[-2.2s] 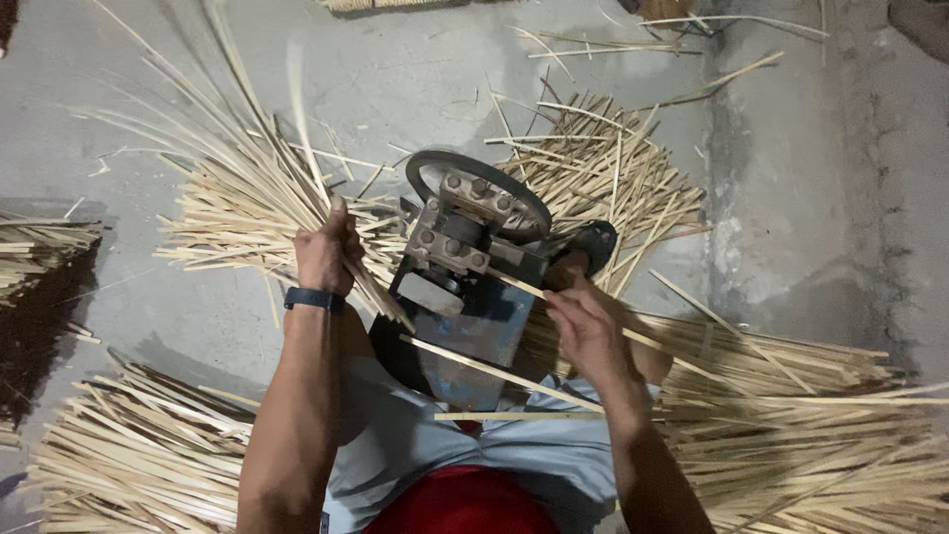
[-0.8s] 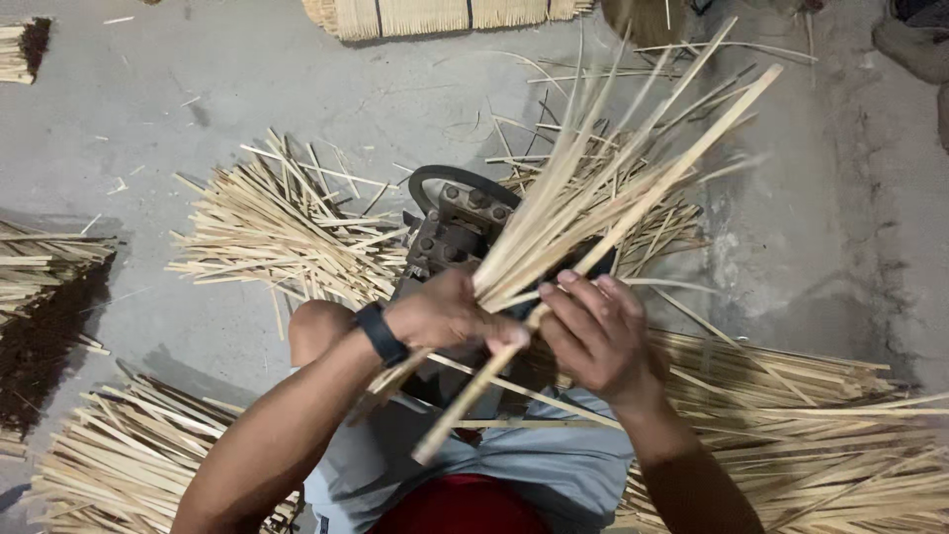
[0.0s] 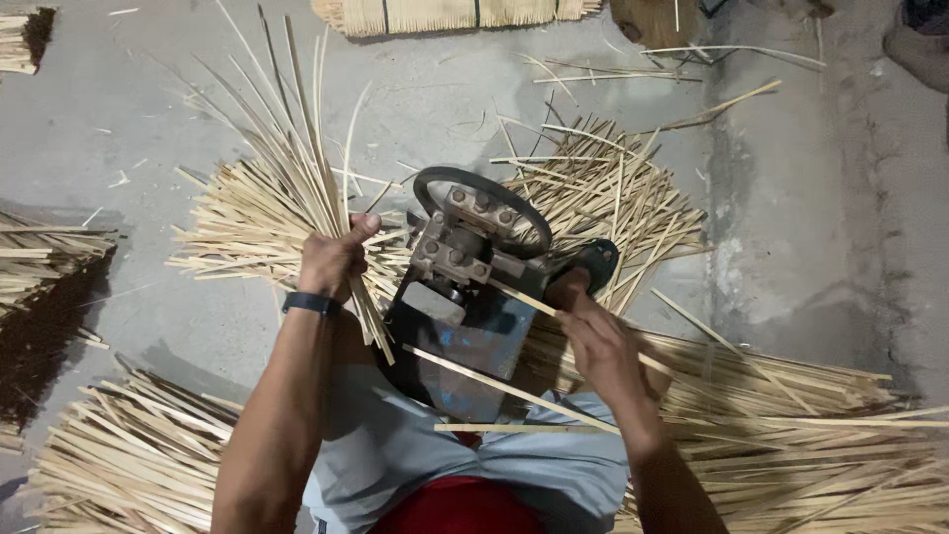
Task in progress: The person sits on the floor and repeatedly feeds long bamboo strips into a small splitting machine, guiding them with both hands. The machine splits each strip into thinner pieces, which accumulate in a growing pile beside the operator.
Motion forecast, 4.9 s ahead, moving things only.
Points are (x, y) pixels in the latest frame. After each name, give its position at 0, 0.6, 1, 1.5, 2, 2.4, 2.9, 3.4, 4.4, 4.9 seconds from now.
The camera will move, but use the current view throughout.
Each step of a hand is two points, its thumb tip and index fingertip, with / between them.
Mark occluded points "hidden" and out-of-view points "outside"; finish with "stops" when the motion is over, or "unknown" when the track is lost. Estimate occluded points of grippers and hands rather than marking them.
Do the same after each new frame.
bunch of thin split bamboo strips: (311, 200) (325, 176) (281, 192) (303, 183) (249, 133) (523, 201) (270, 172) (310, 193) (297, 202) (307, 209)
long flat bamboo strip: (519, 393) (528, 395) (596, 338) (554, 312) (290, 140) (583, 296) (591, 326) hidden hidden hidden
long flat bamboo strip: (549, 429) (549, 429) (549, 429) (549, 429) (549, 429) (549, 429) (549, 429) (549, 429) (566, 315) (364, 224)
left hand: (375, 219)/(367, 223) (376, 195)/(390, 211) (327, 198)/(341, 211) (374, 209)/(383, 220) (328, 163)/(337, 167) (519, 292)/(515, 272) (345, 202)/(352, 232) (375, 215)/(383, 236) (365, 219)/(357, 229) (370, 214)/(362, 217)
right hand: (572, 333)/(563, 319) (546, 401)/(543, 399) (633, 362)/(640, 364) (584, 335)/(591, 324) (554, 331)/(554, 310) (613, 271)/(600, 271) (618, 339)/(620, 337) (553, 398)/(564, 393) (542, 314)/(546, 301) (546, 357)/(545, 349)

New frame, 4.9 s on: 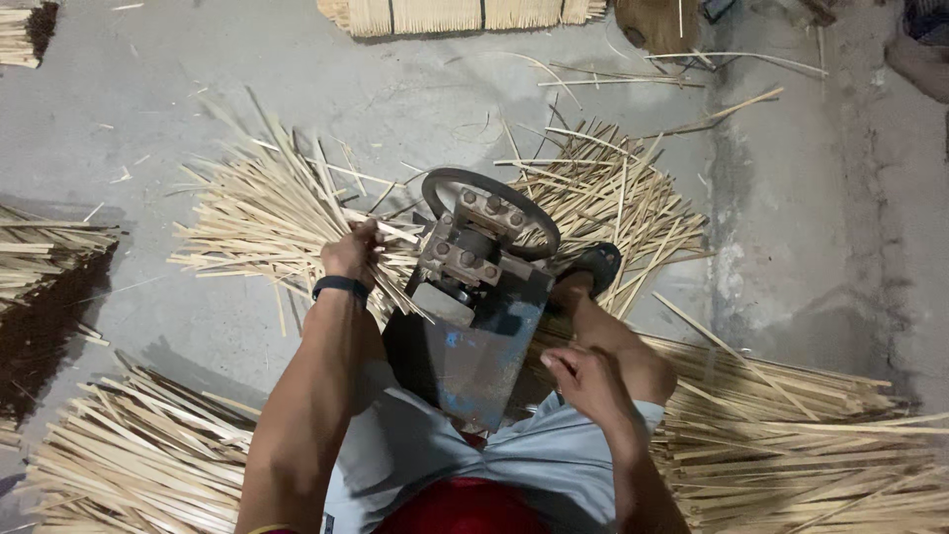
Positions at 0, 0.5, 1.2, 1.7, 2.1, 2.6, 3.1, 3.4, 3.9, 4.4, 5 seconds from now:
bunch of thin split bamboo strips: (311, 208) (252, 216) (547, 264) (656, 262) hidden hidden hidden hidden hidden hidden hidden
thick bundle of unsplit bamboo strips: hidden hidden hidden hidden (822, 500) (822, 500) (791, 488) (793, 493) (839, 529) outside (843, 440)
left hand: (374, 214)/(366, 217) (312, 235)/(321, 245) (473, 368)/(479, 355) (499, 427)/(482, 364) (451, 409)/(450, 361) (619, 446)/(636, 399) (619, 487)/(655, 441) (618, 502)/(636, 461) outside/(710, 504) outside (720, 515)/(666, 325)
right hand: (548, 359)/(547, 352) (546, 364)/(545, 355) (482, 371)/(491, 318) (625, 259)/(621, 264) (699, 383)/(727, 389) (697, 482)/(731, 528) (655, 445)/(689, 506) (674, 463)/(664, 474) (709, 506)/(712, 498) outside (620, 504)/(620, 437)

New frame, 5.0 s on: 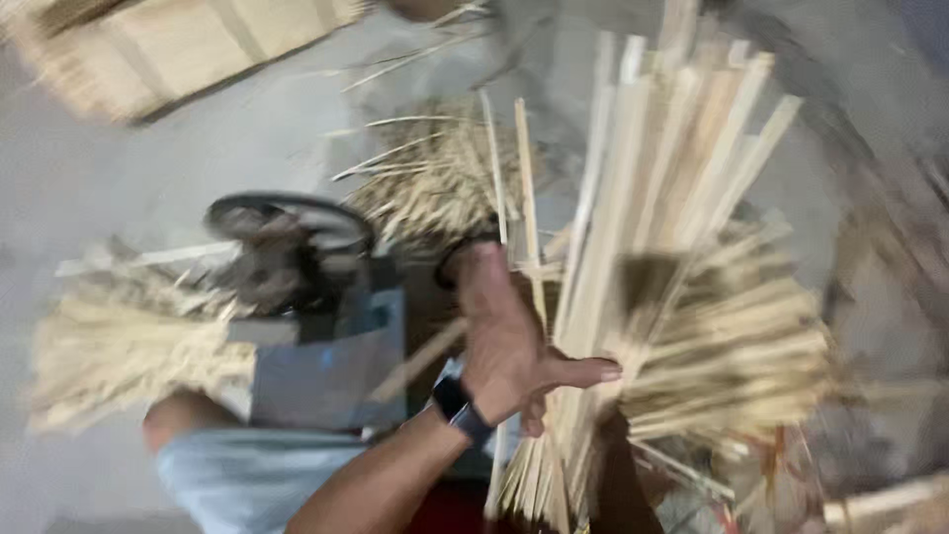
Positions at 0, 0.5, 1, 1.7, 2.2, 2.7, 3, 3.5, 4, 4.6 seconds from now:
thick bundle of unsplit bamboo strips: (630, 267) (469, 199) (355, 436) (416, 396) stops
long flat bamboo strip: hidden hidden hidden hidden hidden (519, 336) (496, 302) (46, 273) (76, 276) (128, 254)
left hand: (609, 381)/(490, 247) (586, 317)/(562, 257) (507, 467)/(494, 422) (391, 404)/(409, 399) (363, 416)/(373, 438) (298, 383)/(222, 391) (264, 333)/(237, 332) (228, 278)/(251, 285) (157, 295)/(177, 282) (225, 289)/(233, 290)
right hand: (549, 419)/(535, 363) (585, 285)/(584, 208) (527, 410)/(495, 349) (474, 370)/(469, 355) (499, 358)/(501, 351) (557, 325)/(558, 325) (527, 306)/(526, 300) (479, 364)/(478, 349) (493, 352)/(493, 346) (498, 307)/(496, 296)

